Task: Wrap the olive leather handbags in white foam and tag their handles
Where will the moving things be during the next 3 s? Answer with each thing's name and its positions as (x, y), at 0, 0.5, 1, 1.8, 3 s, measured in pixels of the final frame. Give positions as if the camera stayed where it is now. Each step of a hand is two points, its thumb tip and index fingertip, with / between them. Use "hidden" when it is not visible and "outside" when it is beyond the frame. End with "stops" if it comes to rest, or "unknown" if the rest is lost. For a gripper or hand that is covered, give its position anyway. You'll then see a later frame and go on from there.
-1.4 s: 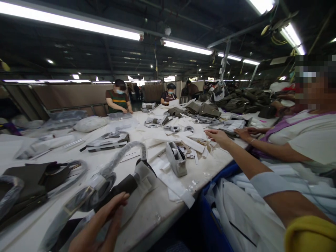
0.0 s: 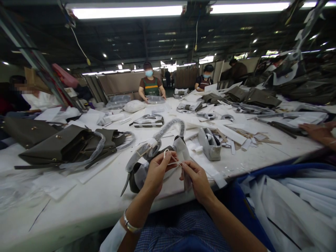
foam-wrapped olive handbag: (158, 167) (158, 167) (151, 166) (148, 166) (148, 168)
white hang tag with string: (185, 178) (166, 173) (144, 164) (137, 178) (132, 179)
left hand: (171, 153)/(176, 154) (146, 172)/(149, 164) (137, 163)/(141, 162) (101, 169)/(107, 169) (107, 178)/(109, 166)
right hand: (182, 163)/(179, 167) (171, 168)/(170, 172) (142, 160)/(141, 159) (142, 176)/(136, 171) (134, 165)/(127, 158)

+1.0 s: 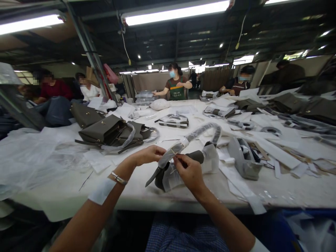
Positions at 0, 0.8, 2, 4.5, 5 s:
foam-wrapped olive handbag: (184, 167) (182, 166) (182, 168) (172, 119) (172, 119)
olive leather handbag with gold clasp: (135, 133) (135, 133) (135, 133) (146, 126) (171, 179)
white hang tag with string: (175, 162) (169, 175) (166, 174) hidden hidden
left hand: (169, 160)/(171, 160) (141, 158)/(144, 159) (146, 167)/(150, 158) (133, 83)/(134, 94) (151, 80)/(157, 88)
right hand: (174, 158)/(172, 157) (174, 174)/(169, 168) (167, 161)/(161, 153) unknown

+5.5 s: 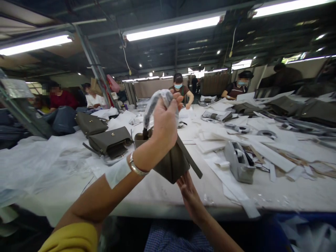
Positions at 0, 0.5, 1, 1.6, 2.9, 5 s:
olive leather handbag with gold clasp: (167, 157) (171, 173) (178, 178) (177, 179) (170, 170) (170, 170)
stack of white foam sheets: hidden hidden hidden hidden (114, 122) (121, 130)
left hand: (174, 97)/(174, 89) (176, 144)/(171, 143) (155, 181)/(155, 172) (170, 199)/(178, 186) (148, 187)/(154, 185) (119, 141)/(117, 137)
right hand: (186, 184)/(183, 164) (193, 191)/(186, 196) (197, 190)/(196, 175) (199, 196)/(185, 184) (135, 154)/(132, 154) (140, 175)/(143, 173)

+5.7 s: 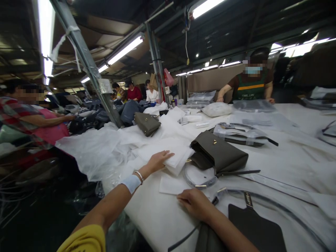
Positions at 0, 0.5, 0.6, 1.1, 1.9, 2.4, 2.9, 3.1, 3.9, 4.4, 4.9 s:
olive leather handbag with gold clasp: (219, 154) (219, 154) (219, 154) (222, 155) (222, 108) (168, 138) stops
stack of white foam sheets: (169, 153) (171, 168) (170, 167) (171, 176) stops
white foam strip: hidden hidden hidden (118, 191) (118, 191) (118, 191) (118, 191) (118, 189) (116, 173) (272, 190) hidden
left hand: (163, 165)/(173, 154) (166, 192)/(178, 173) (169, 193)/(179, 173) (214, 157)/(229, 149) (204, 97)/(215, 88) (164, 138)/(163, 135) (103, 181)/(102, 179) (124, 188)/(122, 182) (109, 170)/(113, 168) (184, 191)/(189, 186) (133, 175)/(131, 170)
right hand: (182, 200)/(183, 207) (196, 173)/(192, 180) (199, 171)/(194, 179) (172, 209)/(177, 214) (173, 207)/(179, 214) (173, 209)/(181, 217) (169, 211)/(174, 219) (166, 214)/(171, 224) (199, 233)/(192, 226) (280, 203)/(267, 189) outside

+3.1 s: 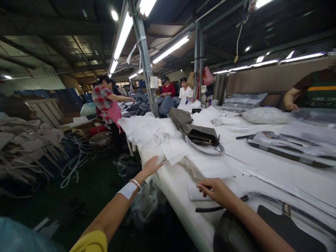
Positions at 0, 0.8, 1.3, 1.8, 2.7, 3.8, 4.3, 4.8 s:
white foam strip: (153, 162) (159, 149) (323, 202) hidden hidden hidden hidden hidden
white foam strip: hidden hidden hidden (168, 153) (229, 158) (230, 162) outside outside
left hand: (161, 162)/(159, 157) (161, 141)/(161, 142) (220, 169)/(223, 170) (168, 154)/(166, 151) (222, 164)/(216, 163) (241, 189)/(228, 180) outside (183, 148)/(181, 144)
right hand: (198, 185)/(200, 194) (229, 202)/(221, 199) (329, 207)/(316, 196) outside (256, 198)/(247, 190) (264, 198)/(253, 193) (270, 201)/(257, 200) (263, 200)/(251, 193)

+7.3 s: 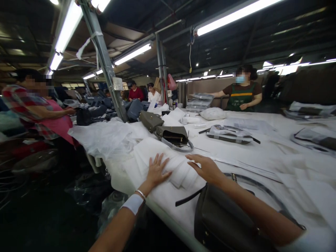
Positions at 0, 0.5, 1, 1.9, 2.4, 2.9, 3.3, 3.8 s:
stack of white foam sheets: (165, 167) (160, 164) (167, 160) (160, 161) stops
wide white foam sheet with slot: (152, 150) (153, 145) (188, 133) (254, 204) (261, 222) (257, 224) (255, 215) (251, 222)
left hand: (170, 172)/(169, 159) (171, 171)/(170, 158) (171, 165)/(170, 155) outside (225, 235)/(248, 233) outside/(237, 238) outside outside
right hand: (189, 162)/(184, 156) (169, 140)/(165, 139) (226, 128)/(222, 122) outside/(257, 212) outside/(257, 232) outside/(256, 240) (283, 239)/(260, 216) outside/(241, 237)

